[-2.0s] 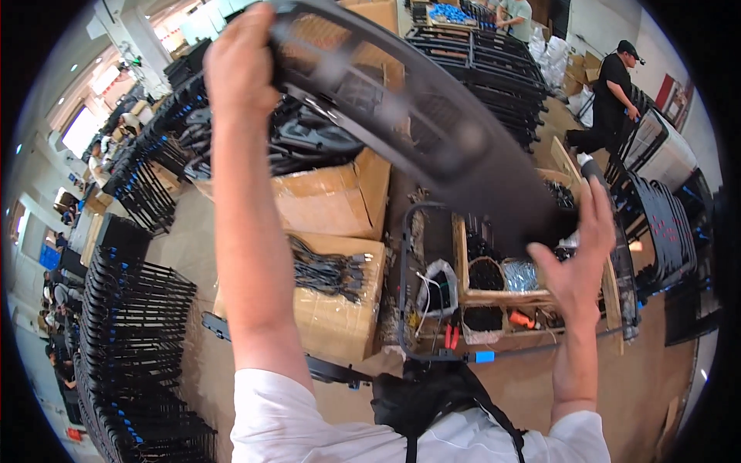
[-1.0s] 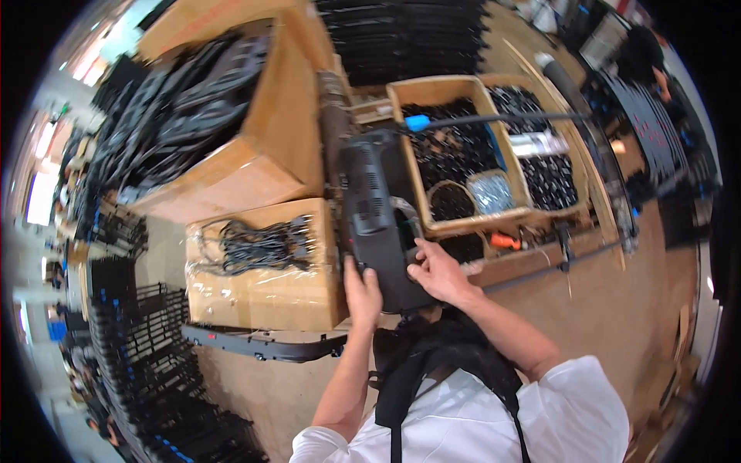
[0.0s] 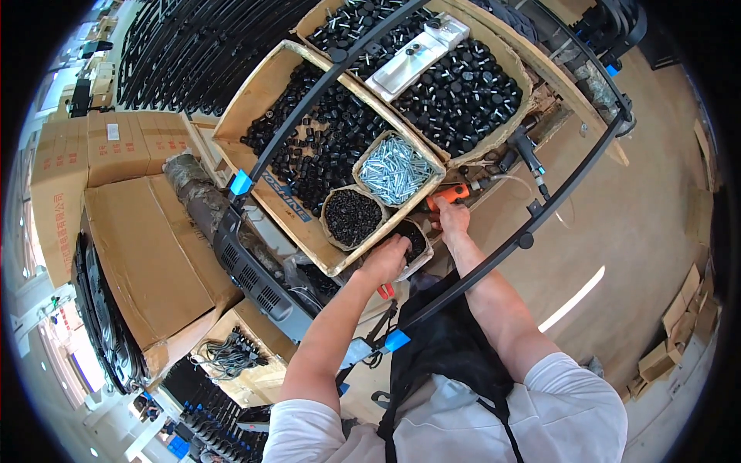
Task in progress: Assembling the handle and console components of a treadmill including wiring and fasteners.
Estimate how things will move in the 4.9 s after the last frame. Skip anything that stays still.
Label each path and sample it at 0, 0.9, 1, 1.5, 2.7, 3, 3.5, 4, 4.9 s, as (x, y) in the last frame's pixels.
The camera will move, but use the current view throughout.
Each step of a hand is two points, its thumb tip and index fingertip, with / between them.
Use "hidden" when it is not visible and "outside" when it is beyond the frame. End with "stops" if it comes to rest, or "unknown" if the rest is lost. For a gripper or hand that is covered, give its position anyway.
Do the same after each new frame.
orange pneumatic screwdriver: (449, 194) (488, 269) (494, 283) (554, 313) (342, 292) (295, 279) (276, 269) (275, 270) (283, 275)
handful of small black screws: hidden (392, 253) (391, 254) (386, 287) (326, 335) (325, 329) hidden hidden hidden
left hand: (403, 261)/(406, 252) (394, 241)/(397, 251) (393, 241)/(395, 252) (372, 264)/(389, 261) (300, 322)/(305, 311) (306, 320)/(311, 310) (309, 350)/(317, 345) (319, 333)/(307, 328) (322, 334)/(310, 329)
right hand: (435, 198)/(439, 204) (470, 281)/(469, 262) (475, 294)/(476, 274) (512, 358)/(534, 310) (303, 361)/(275, 336) (261, 348)/(240, 323) (245, 342)/(228, 317) (248, 338)/(231, 318) (256, 338)/(238, 319)

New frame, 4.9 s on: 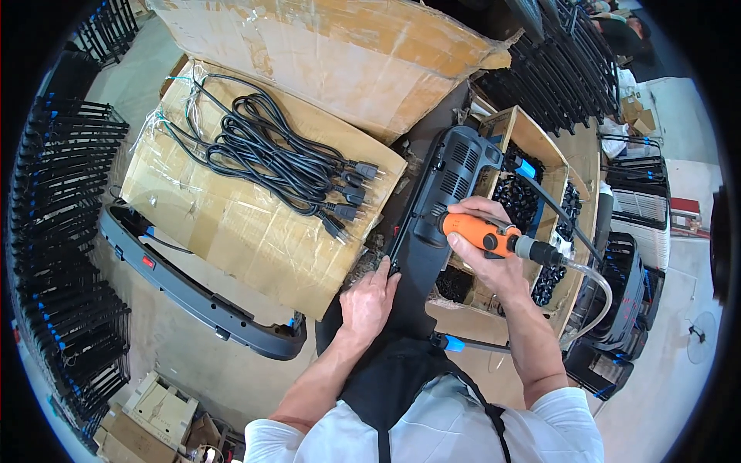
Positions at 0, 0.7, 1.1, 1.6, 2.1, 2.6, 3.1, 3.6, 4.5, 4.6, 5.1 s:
orange pneumatic screwdriver: (484, 234) (464, 227) (502, 258) (520, 373) (501, 390) (478, 388) (477, 387) (462, 375) (461, 386) (459, 387) (452, 379)
handful of small black screws: hidden hidden hidden (425, 356) (416, 368) (408, 359) (417, 360) (407, 364) (397, 350) (399, 349) (396, 341)
left hand: (396, 279)/(385, 261) (399, 275)/(388, 258) (391, 284)/(392, 274) (433, 337)/(441, 338) (423, 349)/(430, 352) (411, 340)/(425, 344) (425, 338)/(436, 346) (415, 345)/(424, 354) (400, 328)/(408, 336) (399, 326)/(408, 333) (398, 320)/(409, 325)
right hand: (452, 240)/(463, 207) (434, 236)/(437, 211) (469, 261)/(488, 224) (502, 376)/(522, 351) (482, 393)/(501, 371) (456, 391)/(476, 369) (454, 388)/(473, 367) (445, 372)/(457, 355) (438, 386)/(451, 366) (434, 387)/(447, 368) (427, 380)/(439, 360)

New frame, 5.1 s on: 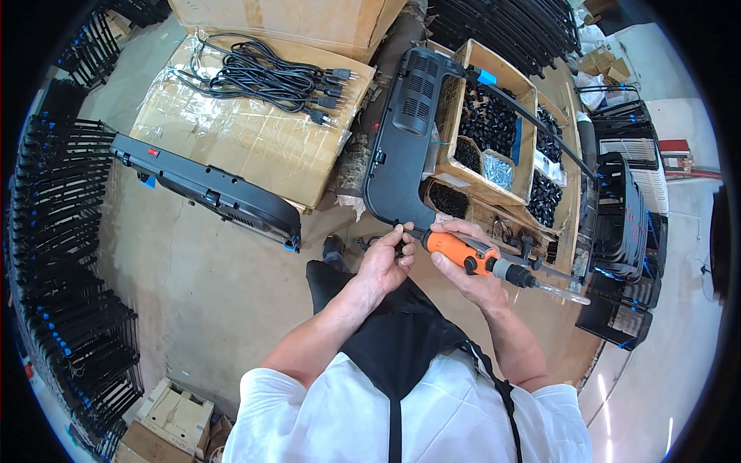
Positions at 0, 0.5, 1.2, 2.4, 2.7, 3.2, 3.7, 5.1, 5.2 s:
orange pneumatic screwdriver: (463, 251) (440, 234) (438, 234) (438, 189) (424, 176) (415, 179) (478, 154) (494, 52) (493, 51)
handful of small black screws: (399, 249) (399, 261) (387, 267) (389, 213) (396, 226) (386, 239) (394, 193) (461, 113) (461, 111)
left hand: (397, 224)/(409, 227) (395, 236)/(410, 242) (391, 241)/(401, 250) (377, 188)/(394, 189) (390, 201)/(407, 207) (389, 216)/(402, 216) (390, 165)/(403, 170) (454, 95)/(465, 101) (454, 93)/(463, 98)
right hand: (436, 258)/(443, 228) (415, 241)/(418, 216) (416, 243)/(416, 217) (413, 199)/(419, 163) (396, 186)/(399, 159) (392, 190)/(390, 165) (450, 166)/(453, 130) (480, 57)/(478, 50) (480, 57)/(478, 50)

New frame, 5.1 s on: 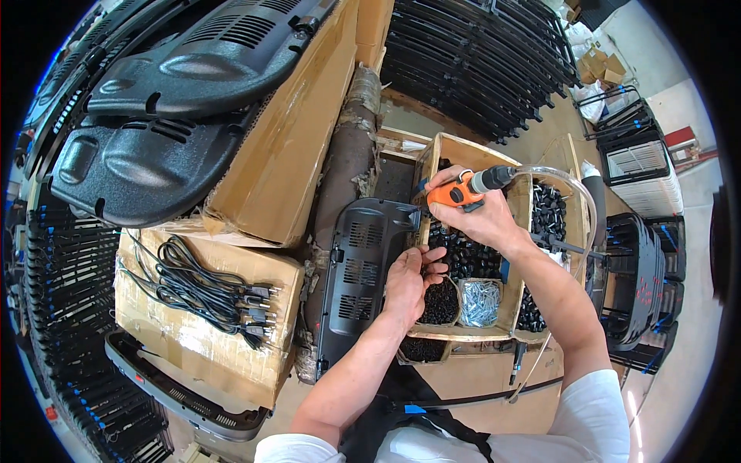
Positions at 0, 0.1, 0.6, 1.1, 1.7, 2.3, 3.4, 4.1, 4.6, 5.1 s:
orange pneumatic screwdriver: (459, 192) (458, 192) (456, 191) (470, 196) (425, 175) (421, 179) (387, 212) (368, 210) (520, 349) outside
handful of small black screws: (424, 271) (423, 268) (423, 248) (412, 232) (421, 272) (388, 281) (370, 244) (407, 339) (402, 346) hidden
left hand: (414, 246)/(429, 249) (414, 244)/(427, 246) (413, 221)/(426, 225) (396, 207)/(408, 205) (413, 243)/(427, 242) (376, 252)/(388, 251) (352, 228)/(360, 222) (396, 323)/(409, 320) (403, 328)/(411, 329) (437, 366)/(428, 357)
right hand: (436, 212)/(436, 193) (436, 212)/(436, 193) (437, 212)/(435, 184) (446, 214)/(444, 175) (399, 198)/(399, 167) (396, 201)/(395, 177) (359, 236)/(355, 201) (343, 238)/(341, 215) (478, 376)/(505, 332) (506, 457)/(515, 449)

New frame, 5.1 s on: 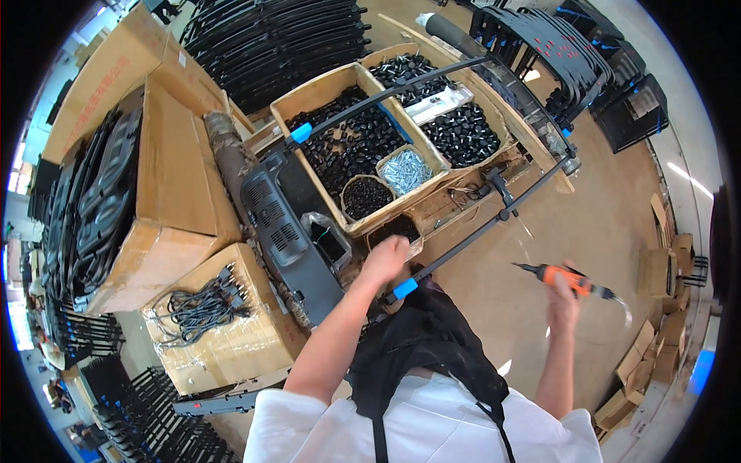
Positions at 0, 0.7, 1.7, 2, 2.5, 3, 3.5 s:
black vented plastic motor cover: (287, 245) (287, 245) (190, 438) (228, 455) (262, 399) (247, 399) (247, 399)
black metal treadmill frame with blue clips: (388, 93) (388, 93) (399, 375) (355, 442) (304, 410) hidden hidden
orange pneumatic screwdriver: (564, 279) (441, 207) stops
left hand: (402, 243)/(398, 245) (415, 271)/(406, 287) (330, 424)/(323, 408) (262, 455)/(252, 447) (235, 409)/(225, 405) (278, 393)/(274, 390) (386, 362)/(382, 362)
right hand: (556, 273)/(561, 259) (458, 240)/(457, 246) (578, 115)/outside (400, 407)/(393, 399) (358, 367)/(349, 363) (410, 350)/(412, 344) (572, 150)/(570, 154)

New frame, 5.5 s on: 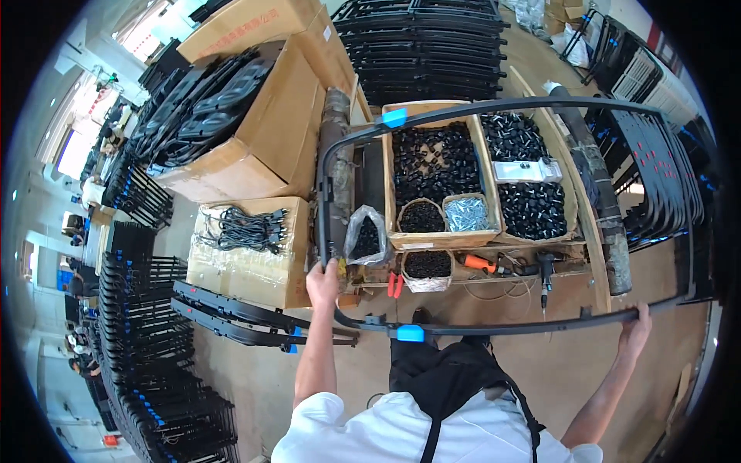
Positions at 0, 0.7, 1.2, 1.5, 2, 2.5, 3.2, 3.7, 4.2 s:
black metal treadmill frame with blue clips: (521, 103) (507, 143) (534, 144) stops
black pistol-grip air driver: (545, 266) (545, 266) (560, 285) (624, 323) (652, 284) (645, 286) (650, 288) (642, 183) (612, 124)
left hand: (337, 261)/(340, 271) (312, 259)/(300, 258) (438, 216)/(435, 211) (617, 249)/(617, 251) (661, 270)/(658, 278) (655, 275)/(653, 281) (663, 278)/(659, 285) (651, 168)/(652, 178) (615, 111)/(618, 118)
right hand: (646, 305)/(640, 306) (562, 292)/(561, 291) (555, 301)/(563, 298) (619, 332)/(616, 340) (646, 291)/(643, 305) (636, 292)/(639, 296) (640, 302)/(641, 305) (639, 192)/(641, 207) (610, 133)/(613, 142)

